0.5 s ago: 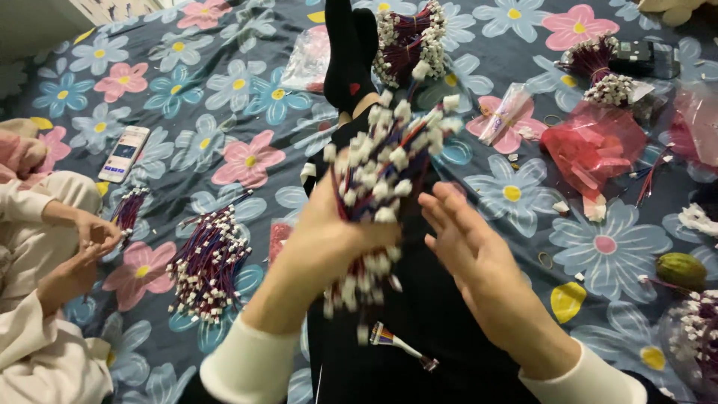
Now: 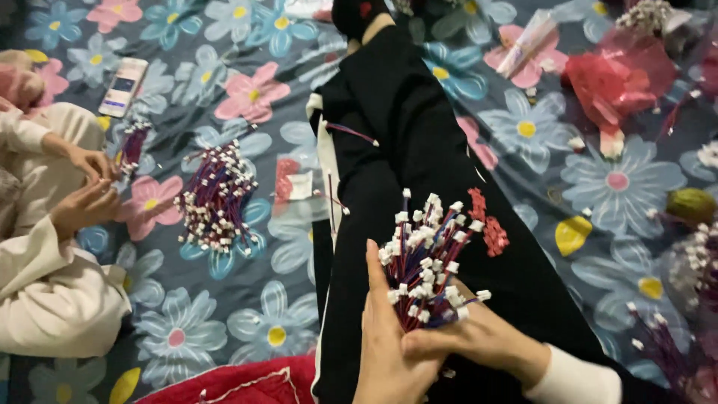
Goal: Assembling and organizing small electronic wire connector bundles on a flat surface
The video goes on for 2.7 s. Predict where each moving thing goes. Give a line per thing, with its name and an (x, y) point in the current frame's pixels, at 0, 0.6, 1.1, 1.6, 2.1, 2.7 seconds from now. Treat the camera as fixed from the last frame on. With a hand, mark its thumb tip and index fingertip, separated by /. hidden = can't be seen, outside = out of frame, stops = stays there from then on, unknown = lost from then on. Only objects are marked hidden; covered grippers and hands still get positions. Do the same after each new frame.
bundle of red and blue wires with white connectors: (432, 286) (463, 294) (471, 344) (480, 345) (478, 355) (490, 365)
left hand: (442, 329)/(364, 245) (477, 366)/(380, 253) (437, 268)/(462, 238) (447, 381)/(459, 240) (483, 288)/(491, 215) (512, 343)/(541, 295)
right hand: (407, 340)/(398, 285) (458, 314)/(413, 285) (497, 398)/(436, 379) (503, 386)/(442, 370) (501, 385)/(439, 364) (508, 362)/(447, 344)

